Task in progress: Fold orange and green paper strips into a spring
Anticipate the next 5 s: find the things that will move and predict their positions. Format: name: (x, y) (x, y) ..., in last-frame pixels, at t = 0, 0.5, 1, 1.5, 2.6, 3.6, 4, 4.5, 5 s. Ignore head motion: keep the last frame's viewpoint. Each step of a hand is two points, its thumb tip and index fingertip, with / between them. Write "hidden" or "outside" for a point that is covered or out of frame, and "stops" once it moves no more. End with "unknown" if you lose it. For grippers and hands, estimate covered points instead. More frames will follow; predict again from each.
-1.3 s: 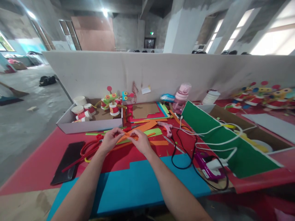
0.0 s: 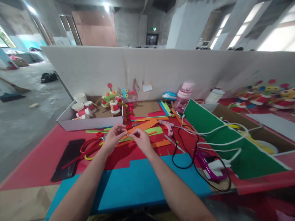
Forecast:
orange paper strip: (153, 145) (153, 147) (153, 147) (154, 147) (154, 148) (154, 148) (130, 135) (129, 135) (128, 132)
left hand: (128, 133)/(126, 129) (129, 133)/(127, 134) (129, 132)/(127, 134) (128, 132)/(126, 135) (128, 132)/(126, 134) (124, 130)/(123, 133) (124, 129)/(123, 132) (124, 129)/(123, 132) (130, 134)/(128, 135)

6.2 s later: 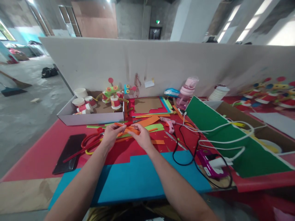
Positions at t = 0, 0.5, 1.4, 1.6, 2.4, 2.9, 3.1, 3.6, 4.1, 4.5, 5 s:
orange paper strip: (135, 131) (131, 130) (129, 131) (128, 130) (128, 130) (130, 127) (128, 128) stops

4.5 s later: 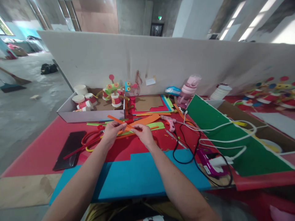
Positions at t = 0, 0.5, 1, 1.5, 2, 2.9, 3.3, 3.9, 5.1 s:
left hand: (127, 124)/(125, 127) (128, 125)/(125, 128) (128, 125)/(126, 128) (130, 127)/(127, 130) (111, 117)/(111, 120) (130, 126)/(128, 130) (126, 124)/(125, 127) stops

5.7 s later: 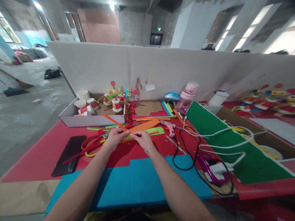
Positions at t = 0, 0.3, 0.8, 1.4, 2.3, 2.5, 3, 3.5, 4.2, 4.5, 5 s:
orange paper strip: (126, 130) (127, 131) (125, 129) (124, 128) (122, 128) (123, 128) (120, 126) (118, 130) (138, 147) (135, 151) (135, 154)
left hand: (130, 132)/(127, 136) (127, 129)/(124, 133) (128, 131)/(126, 134) (129, 131)/(126, 134) (129, 130)/(125, 134) (131, 133)/(128, 137) (126, 128)/(123, 132) (130, 129)/(129, 128) (123, 124)/(125, 124) (132, 131)/(130, 132) (132, 134)/(129, 135)
right hand: (130, 135)/(130, 136) (130, 135)/(130, 137) (130, 135)/(130, 136) (130, 134)/(129, 135) (130, 135)/(130, 136) (130, 136)/(129, 136) (134, 132)/(133, 131) (132, 129)/(128, 132) (136, 131)/(139, 134) (132, 136)/(134, 139) (131, 136)/(134, 140)

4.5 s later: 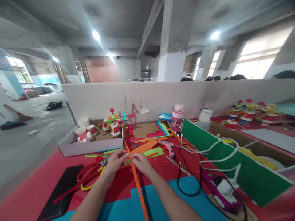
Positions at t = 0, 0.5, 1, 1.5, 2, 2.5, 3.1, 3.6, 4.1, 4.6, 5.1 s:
orange paper strip: (136, 176) (135, 181) (138, 175) (138, 170) (129, 180) (130, 185) stops
left hand: (131, 153)/(129, 155) (131, 156)/(128, 158) (129, 155)/(128, 158) (128, 152)/(130, 154) (128, 153)/(125, 158) (135, 160)/(132, 164) (135, 161)/(133, 166) (134, 160)/(132, 166) (134, 162)/(132, 167) stops
right hand: (131, 159)/(133, 162) (130, 160)/(133, 163) (129, 155)/(127, 161) (131, 153)/(131, 160) (133, 151)/(130, 152) (133, 154)/(131, 154) (133, 154)/(132, 155) (131, 156)/(132, 157) (133, 154)/(134, 156) (135, 153)/(136, 153) (136, 151)/(135, 152)

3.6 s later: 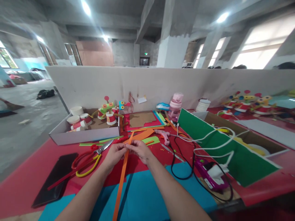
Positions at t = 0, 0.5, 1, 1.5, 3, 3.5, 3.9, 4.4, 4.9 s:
orange paper strip: (124, 171) (123, 171) (123, 171) (124, 170) (122, 173) (121, 174) (121, 173) (124, 173) (130, 151)
right hand: (127, 145)/(127, 145) (128, 143)/(130, 145) (131, 141)/(132, 142) (132, 140)/(130, 141) (127, 144)/(127, 145) (136, 137)/(137, 138) (139, 133)/(139, 136) (127, 144)/(130, 147) (136, 135)/(136, 140)

